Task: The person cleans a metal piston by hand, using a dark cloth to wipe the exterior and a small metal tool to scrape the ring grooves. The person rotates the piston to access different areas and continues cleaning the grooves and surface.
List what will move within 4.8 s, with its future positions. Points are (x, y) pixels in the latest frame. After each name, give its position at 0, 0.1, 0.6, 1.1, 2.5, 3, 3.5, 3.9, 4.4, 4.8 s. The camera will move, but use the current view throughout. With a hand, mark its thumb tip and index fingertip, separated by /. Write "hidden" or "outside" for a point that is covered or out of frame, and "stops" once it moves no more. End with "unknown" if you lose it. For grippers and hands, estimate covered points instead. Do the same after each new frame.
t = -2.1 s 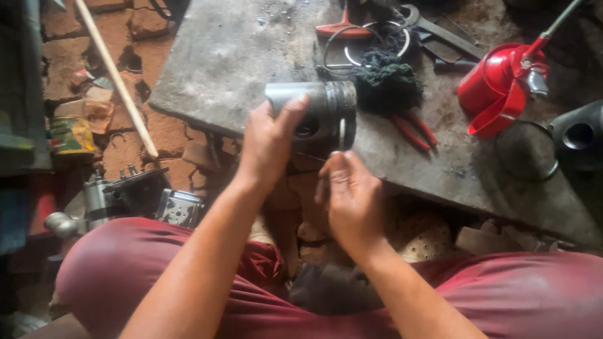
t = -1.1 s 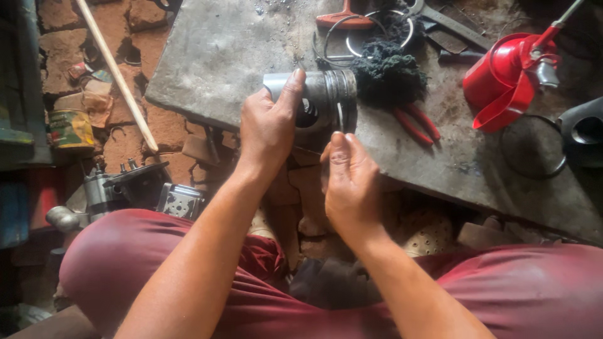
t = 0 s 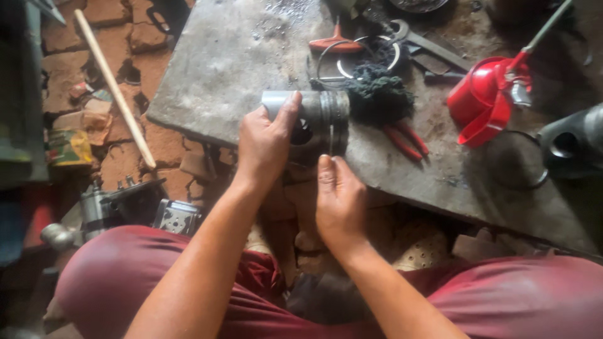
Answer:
metal piston: (307, 122) (307, 122) (304, 112) (281, 91) (268, 91) (286, 90) (286, 92) (284, 89) (286, 95) (288, 97)
curved piston ring piece (scraper): (332, 144) (331, 143) (327, 123) hidden hidden (314, 87) (319, 98) (322, 104) (328, 104) (321, 107)
left hand: (296, 97)/(300, 115) (294, 96)/(299, 114) (290, 89)/(299, 105) (258, 70)/(271, 100) (242, 65)/(264, 91) (264, 62)/(279, 90) (265, 64)/(278, 96) (263, 62)/(278, 94) (263, 67)/(277, 94) (265, 67)/(276, 98)
right hand: (323, 157)/(323, 179) (325, 157)/(319, 180) (307, 152)/(307, 132) (402, 129)/(413, 122) (403, 50)/(393, 63) (322, 108)/(321, 114) (321, 122)/(311, 138) (333, 127)/(319, 143) (336, 126)/(323, 142) (326, 131)/(314, 148)

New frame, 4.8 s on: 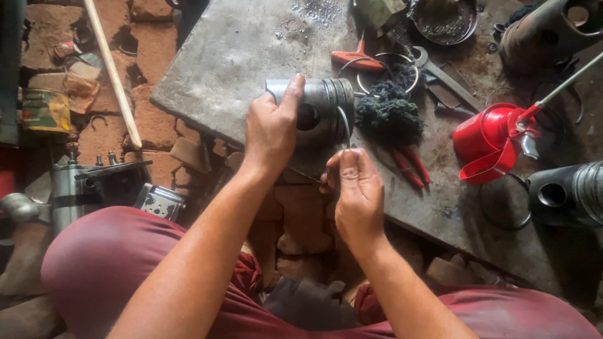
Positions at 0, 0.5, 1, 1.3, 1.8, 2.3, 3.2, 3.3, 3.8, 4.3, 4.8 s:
curved piston ring piece (scraper): (346, 129) (342, 129) (341, 129) (349, 130) (378, 99) (371, 147) (357, 121) (349, 122) (345, 122) stops
right hand: (348, 153)/(331, 167) (342, 155)/(327, 171) (340, 154)/(327, 168) (350, 144)/(333, 162) (387, 119)/(372, 112) (378, 134)/(371, 120) (357, 134)/(368, 127) (349, 135)/(358, 129) (339, 137)/(350, 134) (335, 141)/(337, 146) (343, 140)/(327, 155)

